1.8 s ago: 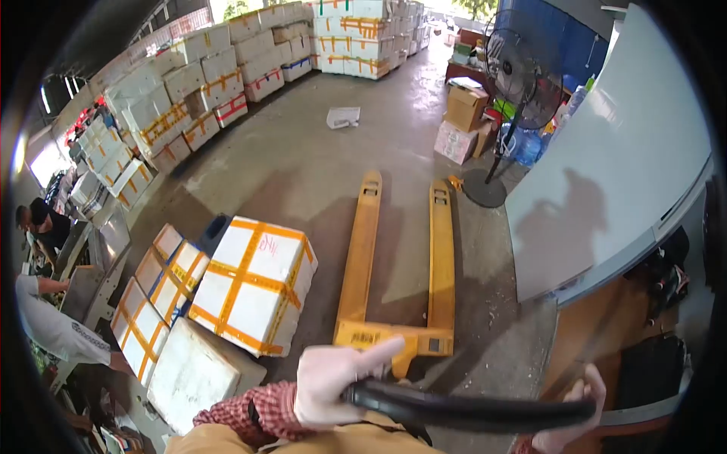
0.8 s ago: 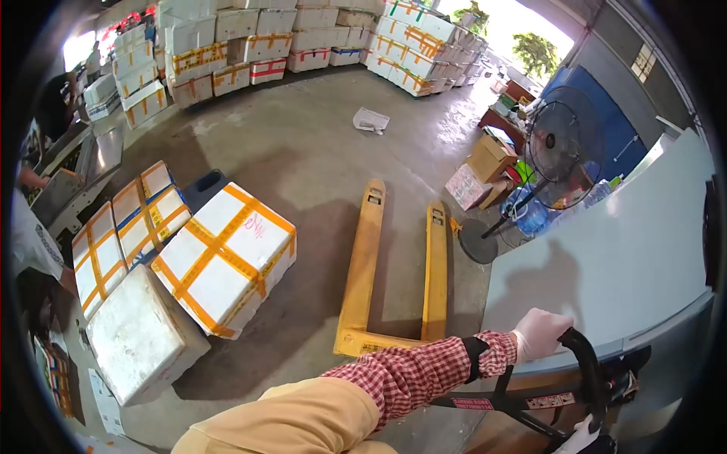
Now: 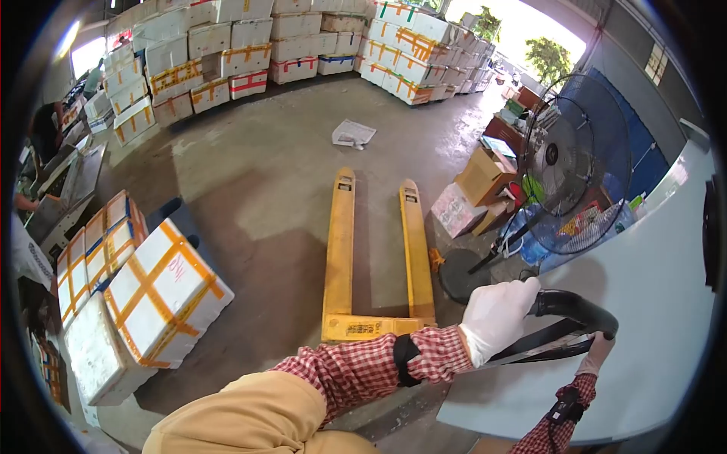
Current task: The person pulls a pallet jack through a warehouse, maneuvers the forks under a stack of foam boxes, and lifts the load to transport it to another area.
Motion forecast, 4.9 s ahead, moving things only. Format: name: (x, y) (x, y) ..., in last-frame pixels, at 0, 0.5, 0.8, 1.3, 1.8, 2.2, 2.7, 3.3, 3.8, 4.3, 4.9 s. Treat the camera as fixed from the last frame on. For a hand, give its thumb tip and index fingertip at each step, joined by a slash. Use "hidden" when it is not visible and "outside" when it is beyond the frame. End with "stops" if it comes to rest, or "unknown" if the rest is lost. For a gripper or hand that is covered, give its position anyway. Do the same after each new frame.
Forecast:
yellow pallet jack: (381, 327) (469, 187) (431, 155) (389, 99) (384, 62) (359, 46) (343, 30) (342, 25) (349, 27) stops
left hand: (520, 305)/(524, 294) (474, 159)/(482, 141) (447, 104)/(449, 97) (414, 65)/(415, 58) (376, 39)/(378, 35) (350, 27)/(350, 25) (330, 20)/(331, 19) (338, 17)/(339, 16) (354, 18)/(356, 17) stops
right hand: (598, 329)/(597, 325) (548, 187)/(547, 178) (514, 139)/(516, 136) (471, 87)/(472, 85) (422, 56)/(420, 53) (386, 36)/(387, 36) (365, 25)/(367, 24) (360, 21)/(362, 20) (374, 22)/(376, 21) (374, 22)/(376, 22) (367, 23)/(369, 22)

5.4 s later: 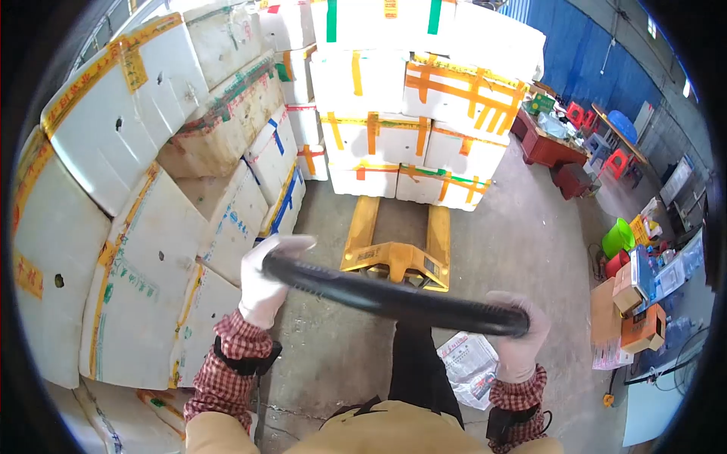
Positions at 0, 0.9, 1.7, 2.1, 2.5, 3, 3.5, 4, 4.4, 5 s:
yellow pallet jack: (398, 259) (422, 141) (444, 169) (441, 214) (415, 217) (417, 222) (411, 228) (425, 223) (452, 229) (447, 244)
stack of white foam boxes with orange and green tape: (415, 108) (415, 108) (415, 108) (451, 109) (419, 123) (421, 125) (414, 118) (436, 116) (462, 135) (462, 141)
left hand: (298, 256)/(306, 241) (387, 85)/(389, 79) (347, 196)/(347, 193) (347, 321)/(356, 292) (342, 346)/(348, 336) (355, 357)/(365, 345) (352, 374)/(355, 366) (368, 329)/(373, 323) (375, 307)/(386, 288) (358, 370)/(359, 354)
right hand: (496, 318)/(495, 299) (488, 101)/(492, 95) (482, 231)/(481, 215) (443, 336)/(442, 317) (408, 349)/(415, 338) (412, 367)/(419, 357) (398, 387)/(403, 378) (424, 345)/(427, 332) (438, 311)/(442, 294) (409, 362)/(412, 351)

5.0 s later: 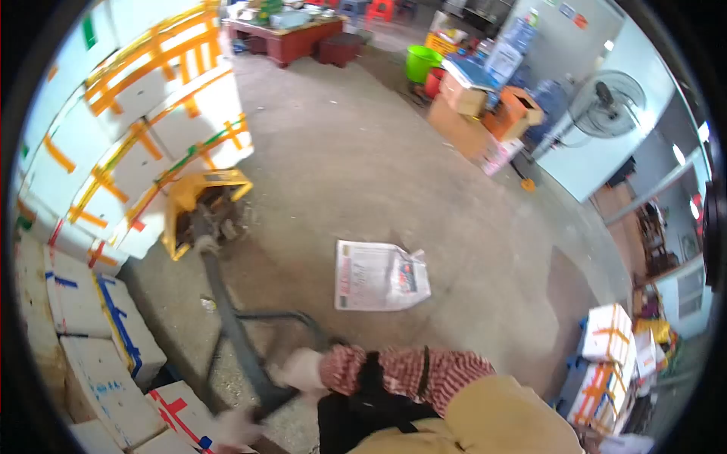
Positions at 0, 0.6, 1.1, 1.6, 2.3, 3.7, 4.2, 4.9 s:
yellow pallet jack: (207, 233) (188, 241) (195, 247) (134, 254) (208, 249) (428, 112) (414, 65) outside
stack of white foam boxes with orange and green tape: (131, 125) (87, 143) (107, 197) (57, 175) (121, 170) (430, 2) outside outside
left hand: (267, 424)/(254, 406) (291, 424)/(278, 414) (296, 410)/(290, 411) (196, 393)/(183, 387) (314, 399)/(306, 398) (487, 198)/(474, 203) (502, 131)/(495, 135) (505, 41)/(501, 43)
right hand: (292, 375)/(283, 364) (326, 393)/(319, 384) (329, 389)/(322, 381) (235, 360)/(227, 338) (341, 369)/(338, 364) (480, 157)/(470, 160) (482, 103)/(471, 106) (475, 24)/(466, 23)

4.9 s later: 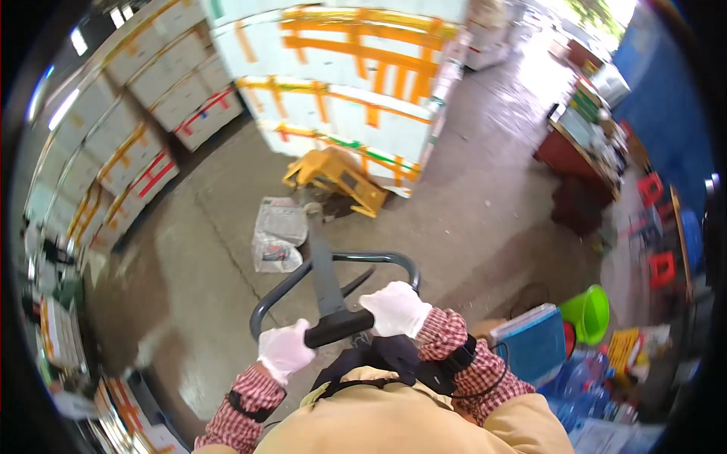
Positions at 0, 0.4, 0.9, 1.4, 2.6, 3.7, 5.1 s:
yellow pallet jack: (320, 202) (319, 144) (233, 125) hidden (182, 61) (219, 35) outside
stack of white foam boxes with orange and green tape: (346, 85) (338, 39) (222, 29) hidden (192, 15) outside outside
left hand: (313, 347)/(306, 336) (288, 291)/(283, 244) (192, 61)/(183, 59) unknown
right hand: (377, 327)/(375, 313) (374, 238)/(363, 213) (335, 34)/(337, 22) unknown

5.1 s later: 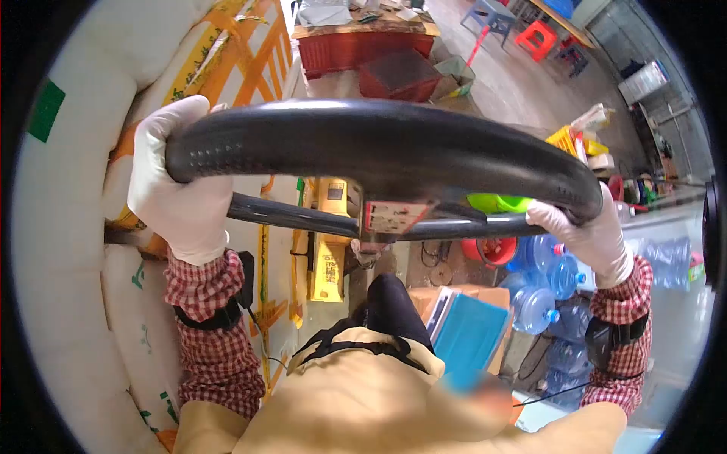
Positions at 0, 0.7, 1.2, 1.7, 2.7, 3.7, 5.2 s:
yellow pallet jack: (346, 238) (376, 48) hidden hidden (257, 156) (182, 77) hidden
stack of white foam boxes with orange and green tape: (159, 193) (247, 3) hidden hidden (107, 302) (54, 192) hidden
left hand: (224, 119)/(195, 102) (191, 83)/(183, 74) unknown
right hand: (533, 215)/(531, 189) (513, 121)/(497, 115) unknown

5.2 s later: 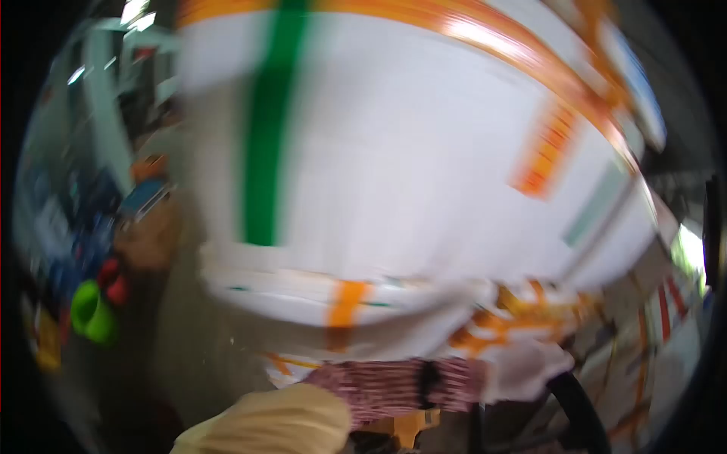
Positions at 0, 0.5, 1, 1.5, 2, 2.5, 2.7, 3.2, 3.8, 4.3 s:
yellow pallet jack: hidden (585, 384) (565, 379) (583, 393) outside hidden outside outside outside outside
stack of white foam boxes with orange and green tape: hidden (591, 297) (549, 300) (580, 323) (615, 419) hidden outside (351, 412) (355, 373) (399, 376)

